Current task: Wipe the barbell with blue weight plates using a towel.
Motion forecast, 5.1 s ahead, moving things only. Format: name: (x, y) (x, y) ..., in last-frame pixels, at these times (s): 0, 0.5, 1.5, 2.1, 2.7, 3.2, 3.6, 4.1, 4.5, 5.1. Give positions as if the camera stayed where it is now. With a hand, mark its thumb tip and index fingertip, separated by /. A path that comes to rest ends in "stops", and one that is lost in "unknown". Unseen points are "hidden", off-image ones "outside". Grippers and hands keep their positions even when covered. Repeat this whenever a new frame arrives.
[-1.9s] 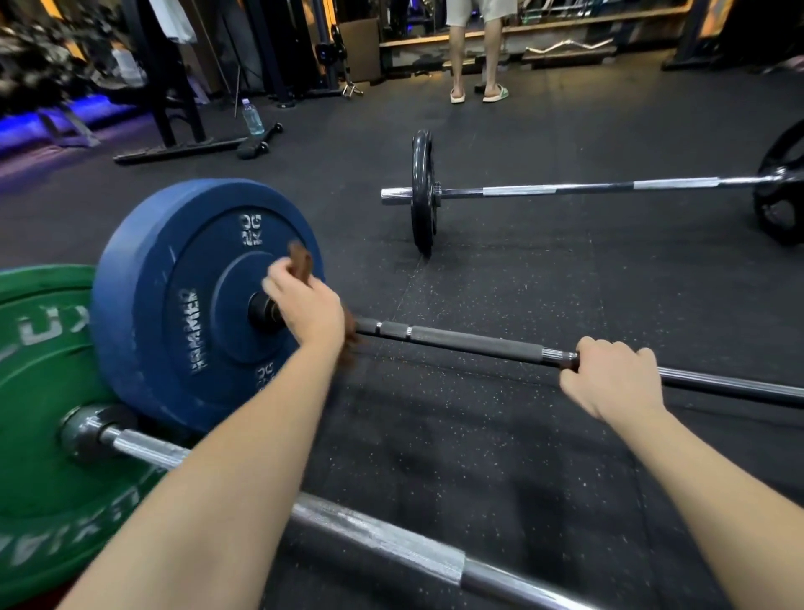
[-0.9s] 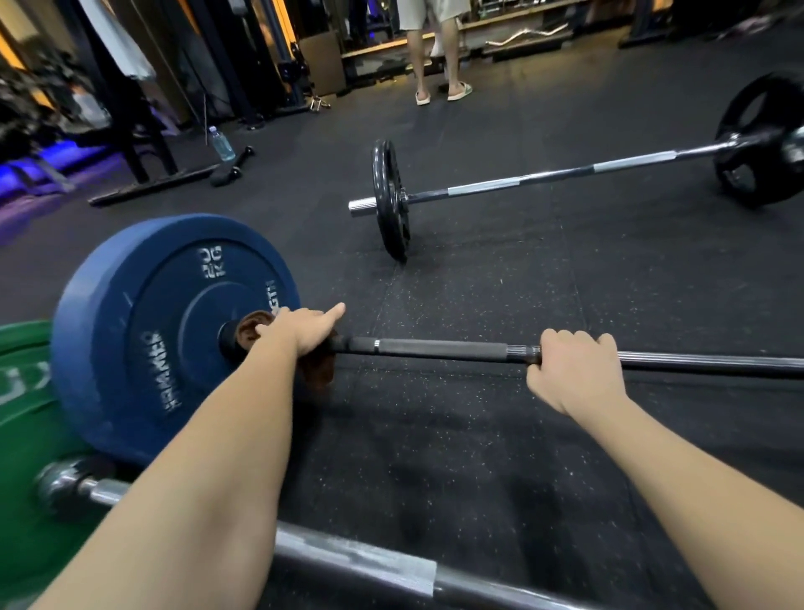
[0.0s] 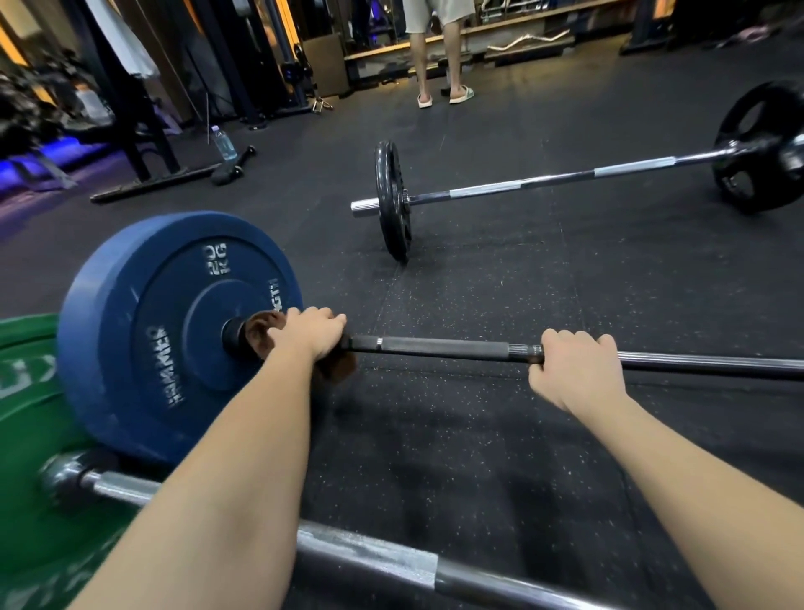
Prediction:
brown towel: (299, 343) (292, 344) (303, 341) (453, 360) (429, 357) (431, 367) (480, 363) (447, 358) (461, 371) (591, 370)
left hand: (338, 316)/(331, 326) (328, 320)/(315, 328) (324, 316)/(324, 325) (462, 321)/(456, 334) (453, 317)/(449, 335) (439, 321)/(431, 335) (511, 319)/(503, 337) (459, 314)/(450, 334) (454, 315)/(445, 335) (620, 326)/(607, 338)
right hand: (539, 357)/(553, 358) (539, 356)/(553, 358) (539, 357)/(553, 358) (539, 355)/(552, 354) (540, 358)/(552, 355) (541, 357)/(554, 353) (536, 358)/(548, 350) (541, 356)/(553, 350) (551, 365)/(568, 330) (700, 365)/(716, 361)

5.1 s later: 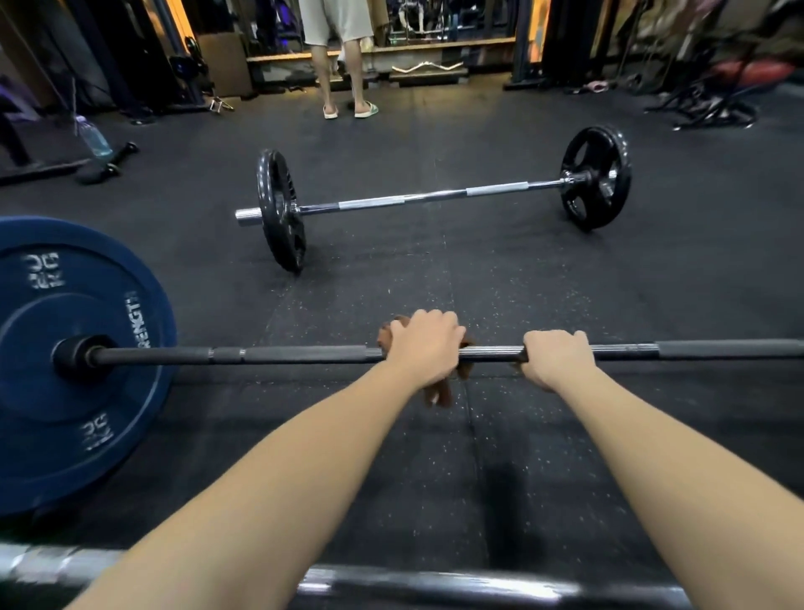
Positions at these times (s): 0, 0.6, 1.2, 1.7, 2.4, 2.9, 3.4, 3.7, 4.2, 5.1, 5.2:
brown towel: (433, 367) (358, 370) (501, 364) (421, 377) (451, 372) (458, 377) (460, 372) (488, 372) (609, 368) (587, 370) (564, 370)
left hand: (454, 327)/(447, 338) (375, 327)/(368, 341) (499, 325)/(493, 340) (436, 323)/(430, 338) (475, 324)/(466, 338) (470, 325)/(464, 341) (483, 334)/(478, 343) (504, 329)/(501, 344) (606, 336)/(596, 346) (588, 338)/(578, 345) (562, 336)/(552, 344)
right hand: (520, 356)/(532, 352) (528, 360)/(534, 350) (538, 357)/(534, 349) (529, 359)/(533, 348) (610, 377)/(610, 341) (613, 365)/(602, 346) (654, 373)/(659, 354) (657, 364)/(659, 350) stops

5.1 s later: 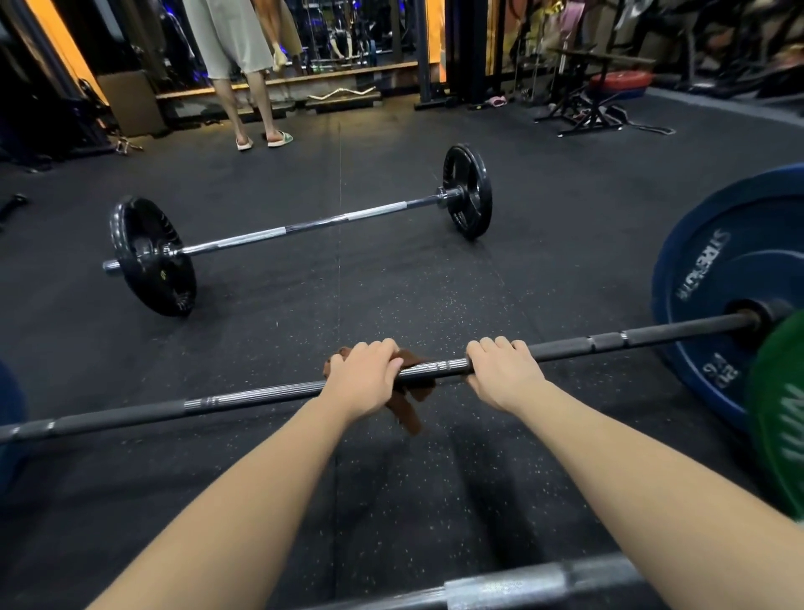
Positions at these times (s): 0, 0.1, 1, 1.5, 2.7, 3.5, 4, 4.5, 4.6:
brown towel: (400, 386) (380, 389) (414, 380) (381, 393) (401, 392) (437, 384) (440, 395) (519, 363) (524, 367)
left hand: (396, 356)/(393, 362) (372, 357)/(369, 365) (419, 360)/(417, 355) (399, 355)/(394, 365) (417, 351)/(413, 360) (449, 350)/(443, 359) (443, 348)/(436, 362) (523, 337)/(520, 348) (521, 338)/(517, 346)
right hand: (467, 367)/(473, 356) (467, 367)/(473, 356) (475, 367)/(473, 355) (480, 366)/(474, 353) (488, 371)/(491, 355) (537, 374)/(535, 341) (537, 365)/(537, 343) stops

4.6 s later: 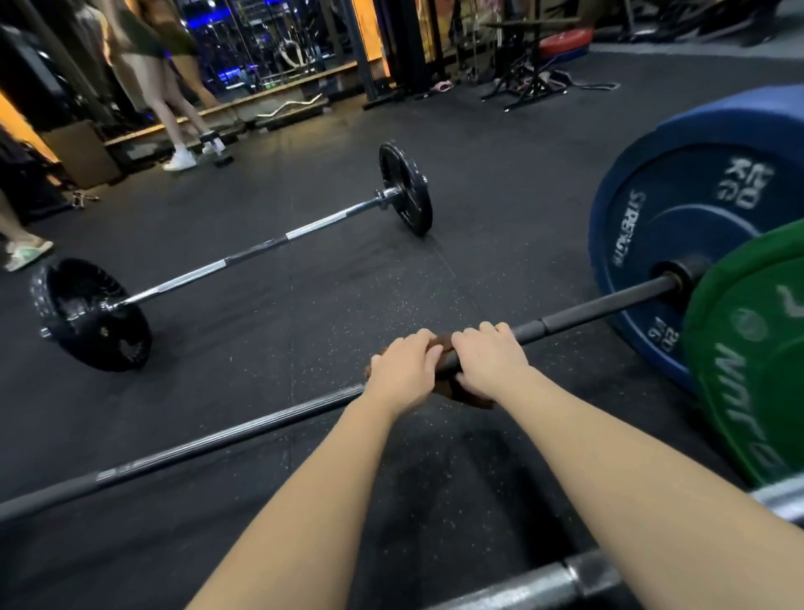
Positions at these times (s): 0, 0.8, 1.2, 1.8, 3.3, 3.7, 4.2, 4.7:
brown towel: (442, 374) (436, 363) (431, 360) (409, 365) (536, 323) (475, 343) (574, 294) (520, 328)
left hand: (434, 344)/(434, 352) (405, 317)/(378, 295) (322, 379)/(323, 398) (321, 379)/(324, 397) (328, 371)/(322, 397) (327, 370)/(321, 395) (332, 368)/(321, 398) (342, 362)/(320, 408)
right hand: (458, 362)/(459, 345) (408, 355)/(428, 341) (414, 349)/(432, 351) (368, 356)/(403, 349) (527, 312)/(530, 305) (464, 338)/(468, 324) (570, 293)/(583, 285) (531, 320)/(529, 305)

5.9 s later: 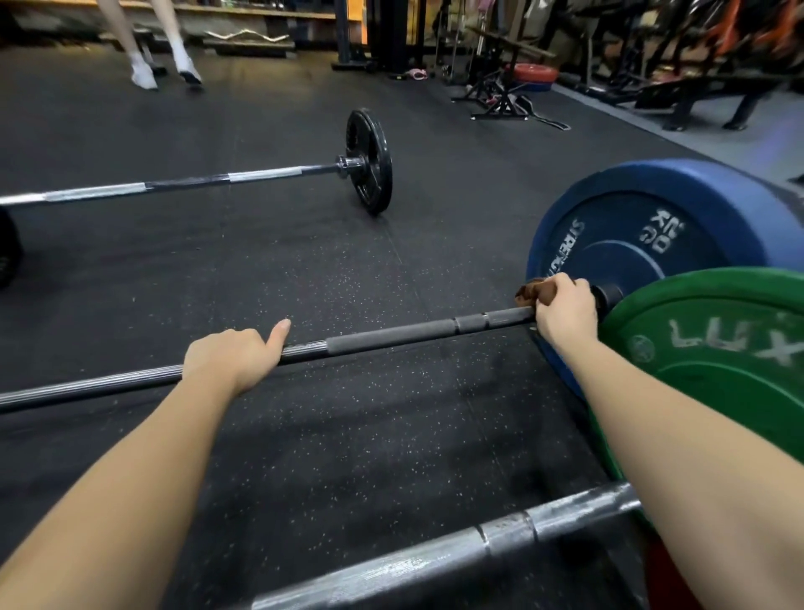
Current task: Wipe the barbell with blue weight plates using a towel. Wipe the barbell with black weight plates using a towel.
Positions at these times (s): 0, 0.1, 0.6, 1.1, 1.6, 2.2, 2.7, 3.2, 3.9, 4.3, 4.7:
brown towel: (538, 294) (521, 297) (459, 414) outside (328, 523) outside hidden hidden outside outside outside
left hand: (283, 321)/(251, 365) (281, 317)/(252, 348) (281, 361)/(259, 368) unknown
right hand: (540, 304)/(547, 292) (525, 306)/(530, 294) (475, 352)/(477, 341) unknown

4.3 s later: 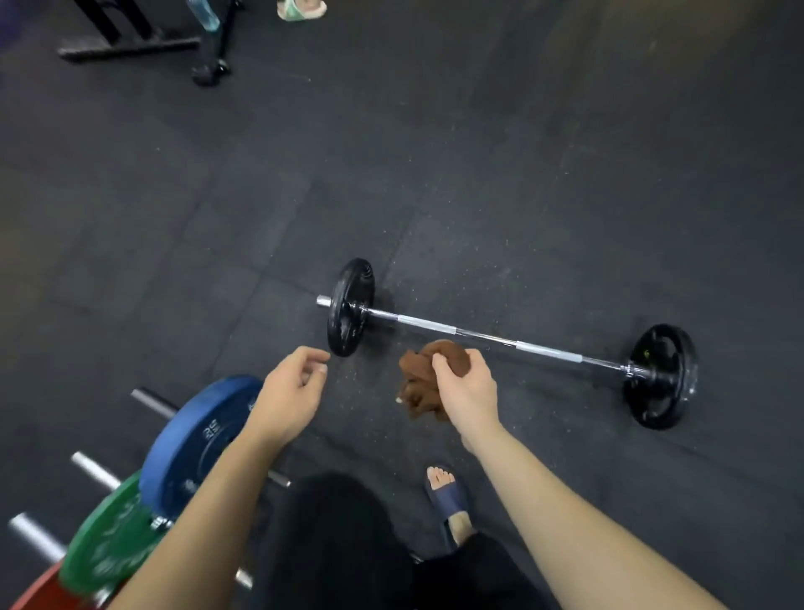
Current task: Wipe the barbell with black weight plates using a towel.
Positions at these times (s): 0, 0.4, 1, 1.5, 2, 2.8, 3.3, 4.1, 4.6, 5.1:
brown towel: (430, 377) (600, 299) (665, 402) (603, 412) (619, 368) (598, 366) (595, 361) (614, 366) stops
left hand: (321, 370)/(330, 361) (492, 229)/(493, 224) (590, 349)/(585, 343) (572, 361)/(566, 357) (557, 344)/(542, 352) (553, 345)/(546, 355) (565, 341)/(544, 354) (564, 337)/(547, 351) stops
right hand: (442, 357)/(443, 359) (611, 280)/(618, 285) (671, 392)/(677, 387) (612, 399)/(616, 399) (618, 350)/(627, 348) (597, 358)/(610, 351) (593, 370)/(595, 349) (609, 361)/(621, 345) (609, 360)/(610, 346) (607, 359)/(607, 347)

